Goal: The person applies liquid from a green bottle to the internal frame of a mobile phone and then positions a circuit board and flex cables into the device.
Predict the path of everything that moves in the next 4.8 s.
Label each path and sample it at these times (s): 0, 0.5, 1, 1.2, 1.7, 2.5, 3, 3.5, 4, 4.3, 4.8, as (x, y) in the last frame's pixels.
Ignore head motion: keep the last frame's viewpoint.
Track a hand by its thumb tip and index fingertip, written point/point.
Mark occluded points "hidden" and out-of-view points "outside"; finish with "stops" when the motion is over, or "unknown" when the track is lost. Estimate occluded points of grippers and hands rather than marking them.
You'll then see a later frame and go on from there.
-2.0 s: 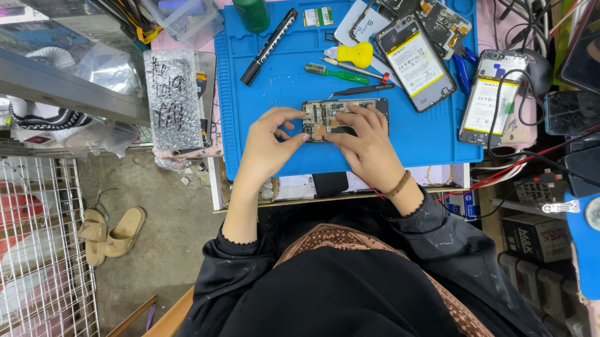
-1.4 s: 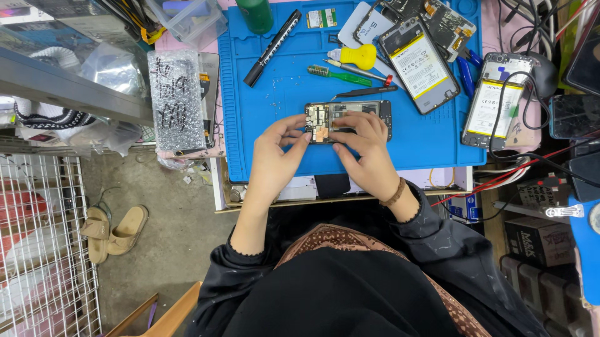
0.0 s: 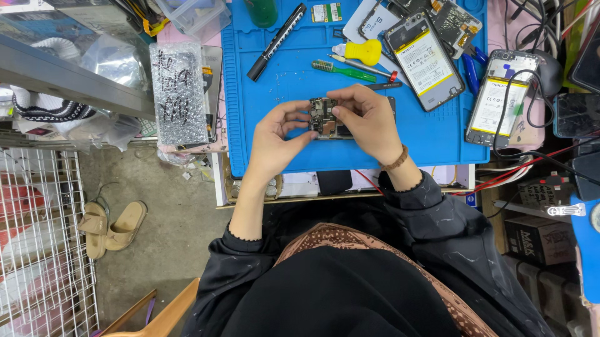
left hand: (315, 137)/(308, 104) (314, 138)/(310, 107) (315, 134)/(311, 106) (315, 131)/(309, 100) (322, 146)/(316, 98) (321, 145)/(319, 111) (322, 147)/(321, 111) (323, 147)/(316, 113) (323, 147)/(318, 115) (322, 147)/(322, 117) (324, 142)/(324, 118)
right hand: (334, 110)/(330, 97) (335, 107)/(332, 99) (336, 108)/(331, 100) (336, 107)/(331, 99) (333, 110)/(327, 101) (348, 120)/(332, 89) (348, 112)/(332, 93) (336, 106)/(330, 99) (332, 100)/(333, 97) (340, 99)/(338, 98) (338, 100)/(337, 99)

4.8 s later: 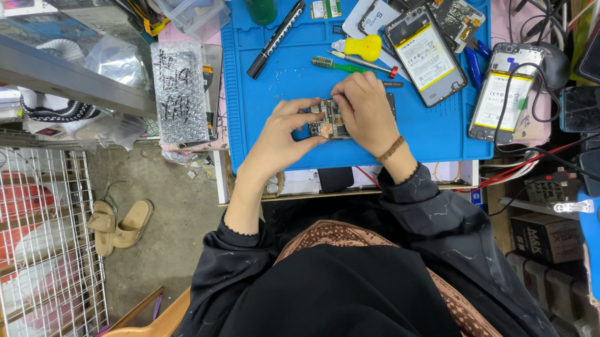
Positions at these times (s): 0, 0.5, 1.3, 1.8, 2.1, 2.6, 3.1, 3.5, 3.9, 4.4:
open phone frame with orange flex cable: (352, 118) (353, 116) (347, 106) (342, 126) stops
phone circuit board: (323, 120) (323, 119) (333, 76) (338, 93) (341, 92) (340, 92) (343, 95) stops
left hand: (323, 141)/(323, 116) (325, 140)/(321, 100) (324, 98)/(322, 78) (328, 102)/(326, 76) (335, 109)/(326, 75) (333, 108)/(328, 80) (335, 112)/(331, 77) (337, 112)/(326, 74) (337, 114)/(328, 76) (338, 112)/(329, 79)
right hand: (337, 98)/(336, 97) (332, 103)/(329, 97) (355, 75)/(351, 68) (360, 100)/(357, 95) (364, 98)/(358, 83) (355, 105)/(355, 89) (367, 96)/(362, 88) (361, 104)/(359, 71) (357, 106)/(358, 78) (355, 111)/(362, 81)

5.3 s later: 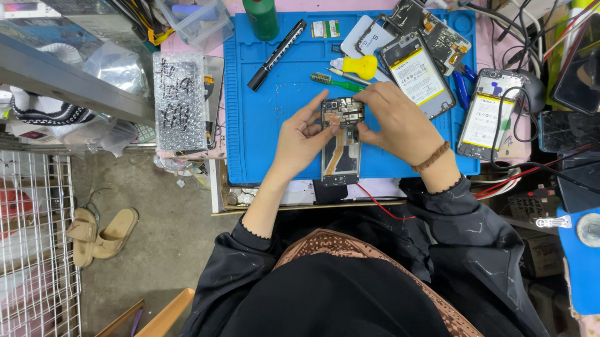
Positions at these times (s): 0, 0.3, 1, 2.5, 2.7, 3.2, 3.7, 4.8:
phone circuit board: (342, 111) (341, 111) (340, 111) (341, 111) (340, 112) (339, 115) (335, 112) (323, 131)
left hand: (336, 129)/(327, 90) (335, 130)/(326, 90) (334, 127)/(325, 91) (332, 128)/(326, 92) (330, 125)/(327, 92) (328, 127)/(328, 97) (329, 122)/(329, 104) (323, 146)/(319, 121)
right hand: (360, 127)/(358, 99) (359, 126)/(358, 101) (359, 127)/(356, 100) (359, 128)/(354, 99) (359, 130)/(352, 102) (353, 128)/(358, 123) (351, 110)/(352, 115) (355, 122)/(345, 114)

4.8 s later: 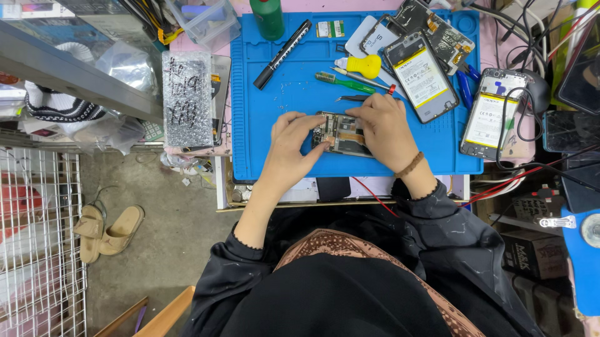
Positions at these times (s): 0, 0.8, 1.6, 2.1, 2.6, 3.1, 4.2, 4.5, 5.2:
phone circuit board: (327, 129) (325, 131) (325, 132) (325, 130) (326, 129) (326, 131) (324, 134) (326, 133) (347, 107)
left hand: (327, 144)/(323, 119) (327, 143)/(325, 126) (326, 144)/(324, 125) (326, 143)/(324, 124) (326, 142)/(325, 123) (326, 143)/(325, 124) (328, 145)/(324, 119) (327, 147)/(317, 112) (333, 118)/(338, 101)
right hand: (359, 121)/(349, 113) (352, 136)/(336, 127) (349, 137)/(337, 126) (352, 133)/(332, 125) (360, 142)/(342, 133) (354, 143)/(336, 135) (346, 139)/(334, 114) (345, 163)/(334, 109) (351, 121)/(351, 105)

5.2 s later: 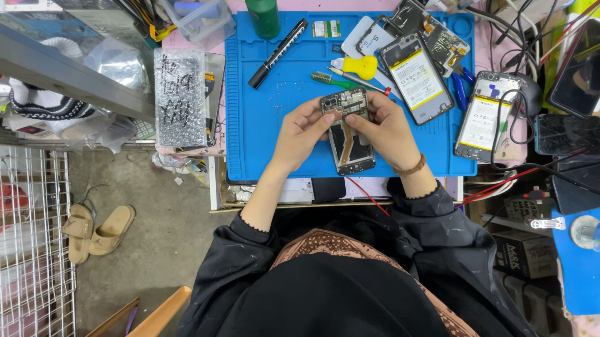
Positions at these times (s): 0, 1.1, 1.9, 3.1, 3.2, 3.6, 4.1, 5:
phone circuit board: (344, 104) (341, 105) (341, 110) (341, 113) (341, 114) (335, 109) (328, 110) (323, 120)
left hand: (329, 115)/(335, 98) (334, 119)/(335, 100) (335, 121)/(334, 104) (337, 124)/(335, 105) (336, 124)/(334, 106) (334, 123)/(328, 101) (332, 119)/(322, 106) (336, 152)/(327, 93)
right hand: (348, 118)/(348, 102) (342, 117)/(345, 105) (339, 121)/(345, 109) (341, 123)/(346, 110) (340, 123)/(345, 111) (344, 131)/(349, 98) (346, 131)/(355, 99) (305, 281)/(311, 275)

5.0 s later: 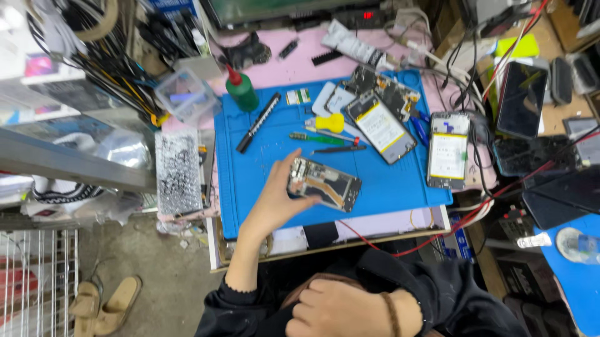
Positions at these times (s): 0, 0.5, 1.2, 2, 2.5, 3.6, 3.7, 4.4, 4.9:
stack of phone parts with yellow-and-white battery: (381, 126) (376, 129) (369, 118) (364, 120) (364, 112) (377, 93) stops
white printed card: (337, 105) (337, 105) (337, 105) (337, 105) (337, 105) (337, 105) (346, 114) (363, 97) (375, 96)
left hand: (316, 201)/(300, 152) (321, 212)/(306, 161) (322, 209)/(308, 169) stops
right hand: (302, 330)/(307, 323) (373, 156)/(393, 119) (369, 146)/(381, 101) (365, 147)/(378, 107) (364, 138)/(371, 101) (370, 121)/(377, 100) (349, 135)/(353, 110) (375, 107)/(378, 107) (395, 97)/(390, 102)

